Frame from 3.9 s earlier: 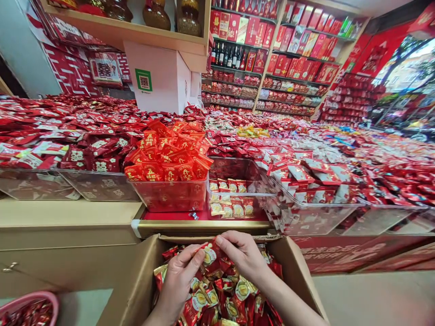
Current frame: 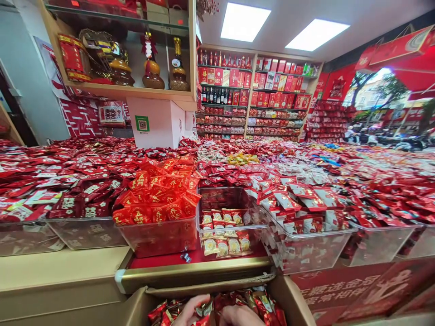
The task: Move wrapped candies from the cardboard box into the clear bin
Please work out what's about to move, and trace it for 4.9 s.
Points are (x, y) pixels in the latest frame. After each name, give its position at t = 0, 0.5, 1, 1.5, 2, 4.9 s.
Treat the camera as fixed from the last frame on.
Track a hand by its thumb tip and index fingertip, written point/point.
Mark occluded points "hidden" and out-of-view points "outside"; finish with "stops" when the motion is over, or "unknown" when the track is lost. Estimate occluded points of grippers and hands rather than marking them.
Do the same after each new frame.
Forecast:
red and gold wrapped candy: hidden hidden (217, 315) (213, 322) outside hidden

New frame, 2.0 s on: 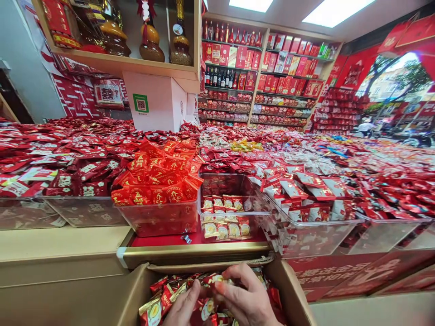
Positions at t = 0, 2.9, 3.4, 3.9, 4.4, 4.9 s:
red and gold wrapped candy: hidden hidden (208, 308) (203, 300) (197, 279) (195, 293)
right hand: (222, 293)/(213, 285) (206, 195)/(210, 196) (224, 201)/(227, 199) (223, 192)/(226, 191) (203, 281)/(208, 275) (205, 300)/(203, 266)

